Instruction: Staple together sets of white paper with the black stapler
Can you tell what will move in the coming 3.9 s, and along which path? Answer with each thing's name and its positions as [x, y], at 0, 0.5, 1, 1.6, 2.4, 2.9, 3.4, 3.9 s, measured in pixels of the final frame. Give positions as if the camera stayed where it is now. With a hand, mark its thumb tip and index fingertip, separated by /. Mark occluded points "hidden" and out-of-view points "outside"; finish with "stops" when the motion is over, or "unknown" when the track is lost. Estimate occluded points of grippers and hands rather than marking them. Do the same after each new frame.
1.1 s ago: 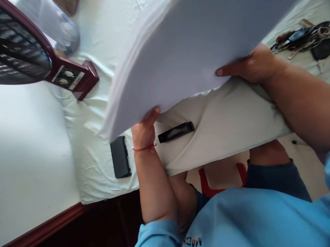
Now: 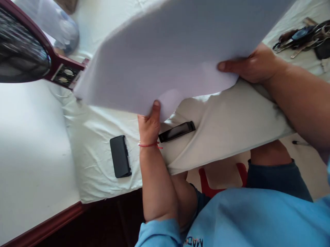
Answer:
stack of white paper: [180, 48] [178, 55] [173, 49] [188, 52] [194, 41] [196, 47] [199, 58] [200, 59]
black stapler: [177, 132] [177, 132] [177, 132] [177, 132] [179, 132] [151, 123] [152, 122] [154, 122]
left hand: [158, 101]/[155, 96] [162, 104]/[158, 97] [164, 105]/[156, 99] [163, 101]/[166, 101] [181, 134]/[180, 125] [152, 128]/[146, 119] [156, 126]/[151, 117] [155, 128]/[153, 116]
right hand: [222, 67]/[219, 46] [228, 61]/[219, 44] [228, 64]/[225, 38] [224, 63]/[219, 52] [225, 52]/[225, 40] [225, 58]/[223, 44] [222, 64]/[221, 56] [222, 65]/[221, 58]

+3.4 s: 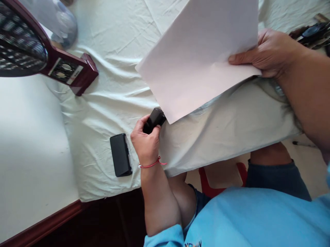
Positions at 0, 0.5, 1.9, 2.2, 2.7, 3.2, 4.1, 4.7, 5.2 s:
stack of white paper: [204, 55] [205, 56] [190, 42] [187, 56] [193, 54] [192, 48] [191, 60] [189, 49] [179, 39]
black stapler: [154, 121] [156, 120] [185, 128] stops
left hand: [158, 125]/[152, 116] [157, 127]/[155, 114] [132, 111]/[144, 114] [161, 108]/[159, 116] [153, 104]/[158, 112] [149, 101]/[157, 113] [143, 99]/[151, 103] [154, 102]/[153, 103] [156, 110]/[149, 107]
right hand: [228, 62]/[227, 53] [228, 62]/[227, 55] [235, 48]/[230, 33] [228, 57]/[222, 48] [229, 51]/[225, 44] [233, 46]/[229, 38] [232, 52]/[225, 43] [239, 42]/[230, 31] [240, 54]/[234, 39]

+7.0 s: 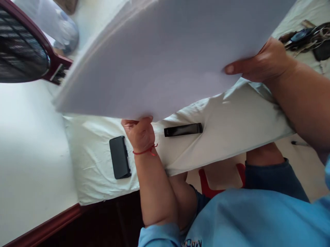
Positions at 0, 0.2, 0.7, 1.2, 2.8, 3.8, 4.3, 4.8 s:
stack of white paper: [178, 55] [187, 59] [176, 59] [172, 54] [168, 56] [195, 86] [172, 73] [176, 64]
left hand: [152, 114]/[142, 110] [158, 115]/[148, 109] [148, 103]/[149, 97] [154, 103]/[156, 100] [158, 106]/[158, 103] [168, 121]/[166, 127] [158, 110]/[155, 114] [160, 106]/[161, 108]
right hand: [228, 75]/[219, 48] [225, 77]/[219, 53] [225, 67]/[218, 57] [232, 42]/[218, 46] unknown

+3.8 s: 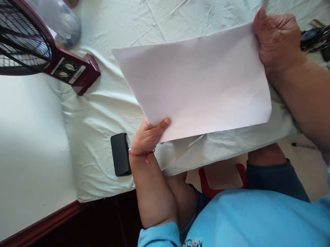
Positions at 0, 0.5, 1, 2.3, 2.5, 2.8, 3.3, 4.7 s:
stack of white paper: [201, 84] [178, 69] [182, 60] [205, 39] [205, 37] [204, 38] [204, 54] [204, 53]
black stapler: [187, 128] [187, 128] [187, 128] [187, 128] [184, 128] [155, 125] [152, 124] [158, 122]
left hand: [172, 118]/[169, 125] [162, 107]/[158, 111] [164, 103]/[164, 105] [184, 129]/[175, 117] [178, 134]/[185, 125] [156, 130]/[152, 122] [154, 129]/[149, 121] [159, 118]/[157, 116]
right hand: [259, 9]/[271, 40] [234, 60]/[231, 64] [226, 69]/[222, 65] [231, 55]/[239, 55] [231, 55]/[241, 55] [231, 56]/[240, 56] [228, 66]/[233, 69] [231, 65]/[235, 67]

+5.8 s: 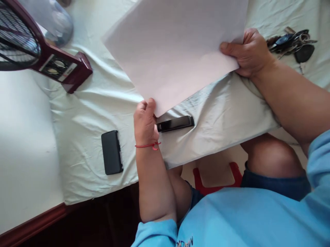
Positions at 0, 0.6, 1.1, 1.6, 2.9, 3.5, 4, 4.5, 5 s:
stack of white paper: [178, 45] [177, 38] [177, 43] [182, 54] [196, 51] [200, 54] [205, 44] [206, 45] [197, 32]
left hand: [152, 94]/[151, 101] [157, 94]/[157, 100] [158, 95]/[157, 106] [161, 97]/[160, 111] [161, 102]/[152, 108] [156, 97]/[149, 111] [159, 97]/[152, 113] [153, 97]/[151, 112] [158, 105]/[147, 103]
right hand: [221, 48]/[218, 44] [217, 46]/[217, 49] [227, 66]/[225, 72] [229, 69]/[226, 75] [235, 57]/[228, 49] [234, 58]/[228, 51] [239, 53]/[234, 43] [238, 53]/[233, 44] [242, 52]/[239, 39]

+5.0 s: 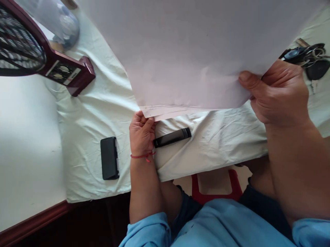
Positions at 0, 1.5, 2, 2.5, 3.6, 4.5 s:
stack of white paper: [196, 49] [188, 61] [160, 65] [179, 65] [191, 71] [204, 73]
black stapler: [172, 138] [172, 138] [172, 138] [172, 138] [172, 138] [162, 128]
left hand: [156, 116]/[146, 113] [158, 120]/[152, 119] [157, 111]/[155, 112] [159, 113]/[159, 122] [156, 116]/[149, 123] [165, 130]/[164, 119]
right hand: [242, 75]/[240, 62] [226, 92]/[231, 79] [223, 93]/[227, 90] [228, 79]/[236, 93] [225, 87]/[228, 91] [237, 83]/[234, 91]

